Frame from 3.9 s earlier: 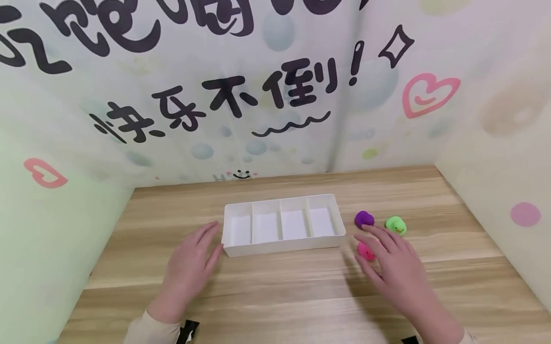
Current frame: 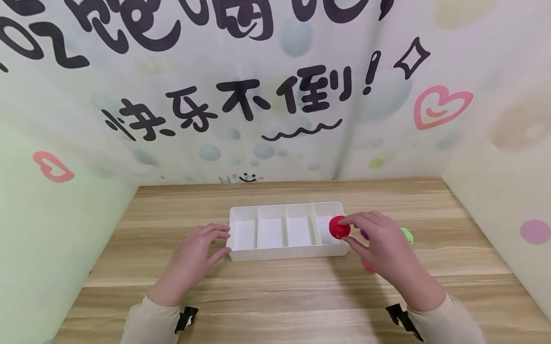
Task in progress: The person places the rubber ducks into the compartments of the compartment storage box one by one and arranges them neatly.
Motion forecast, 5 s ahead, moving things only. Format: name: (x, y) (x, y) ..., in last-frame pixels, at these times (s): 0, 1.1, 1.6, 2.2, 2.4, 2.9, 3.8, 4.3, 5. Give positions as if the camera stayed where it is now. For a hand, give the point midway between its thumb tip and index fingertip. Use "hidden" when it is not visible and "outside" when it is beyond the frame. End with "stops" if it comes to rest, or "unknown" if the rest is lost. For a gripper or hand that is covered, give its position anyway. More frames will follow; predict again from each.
red rubber duck: (339, 226) (302, 222) (292, 223) (282, 223) (273, 222) (255, 223) (244, 227) (245, 230) (244, 237)
right hand: (341, 233) (303, 227) (292, 228) (282, 227) (272, 226) (256, 227) (242, 230) (241, 231) (242, 236)

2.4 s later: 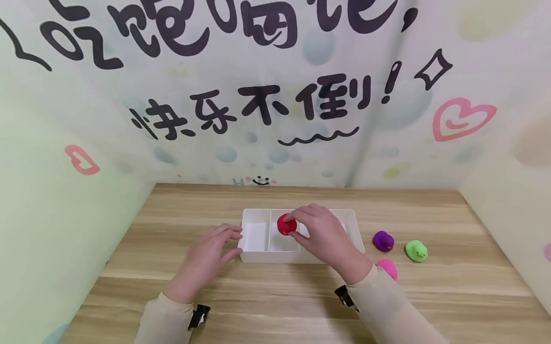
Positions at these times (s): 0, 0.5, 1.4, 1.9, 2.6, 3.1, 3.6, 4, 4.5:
red rubber duck: (287, 225) (269, 225) (257, 228) (258, 231) (256, 238) stops
right hand: (286, 229) (269, 229) (255, 231) (254, 232) (255, 237) (251, 234) (260, 238) (279, 243) (315, 244)

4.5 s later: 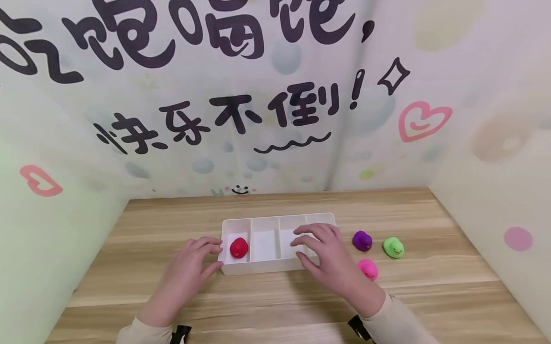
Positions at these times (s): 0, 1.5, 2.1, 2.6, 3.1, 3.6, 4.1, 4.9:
pink rubber duck: (368, 269) (366, 270) (367, 271) (367, 270) (367, 270) (367, 269) (362, 260) (322, 241)
right hand: (294, 250) (361, 271) (359, 274) (363, 272) (363, 273) (364, 272) (359, 261) (319, 244)

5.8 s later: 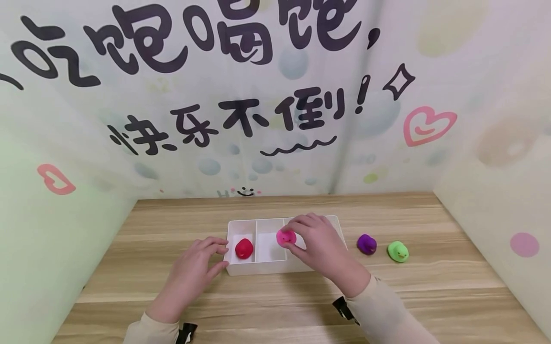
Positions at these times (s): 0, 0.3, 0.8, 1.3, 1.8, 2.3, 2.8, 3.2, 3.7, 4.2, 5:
pink rubber duck: (286, 238) (280, 237) (272, 237) (270, 239) (270, 242) stops
right hand: (281, 240) (276, 239) (267, 240) (265, 242) (266, 242) (267, 246) (266, 246) (270, 241) (286, 237) (318, 235) (372, 241)

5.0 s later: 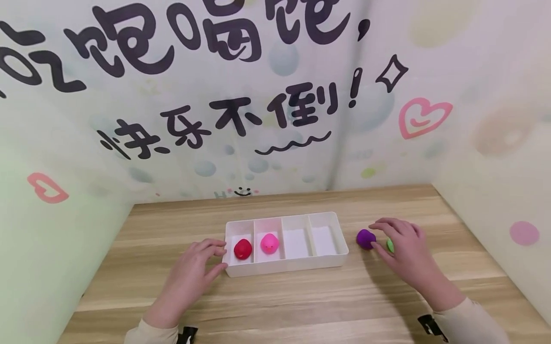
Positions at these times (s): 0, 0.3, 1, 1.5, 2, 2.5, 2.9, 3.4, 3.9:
green rubber duck: (392, 246) (392, 246) (398, 245) (399, 246) (397, 244) (395, 239) (383, 232) (358, 221) (329, 223)
right hand: (370, 237) (382, 241) (395, 247) (396, 248) (392, 245) (390, 240) (378, 233) (354, 223) (325, 225)

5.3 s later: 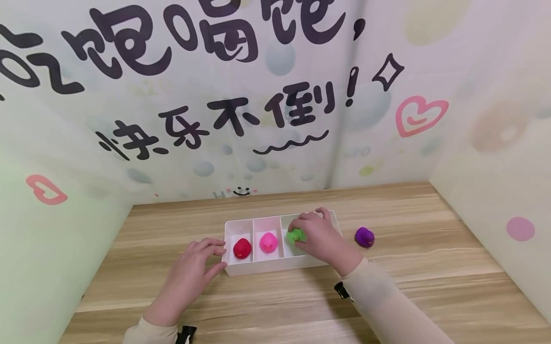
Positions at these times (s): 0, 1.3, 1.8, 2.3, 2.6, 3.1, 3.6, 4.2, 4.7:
right hand: (292, 239) (291, 238) (316, 222) (340, 219) (351, 222) (359, 236) (365, 241) (365, 241) (363, 236)

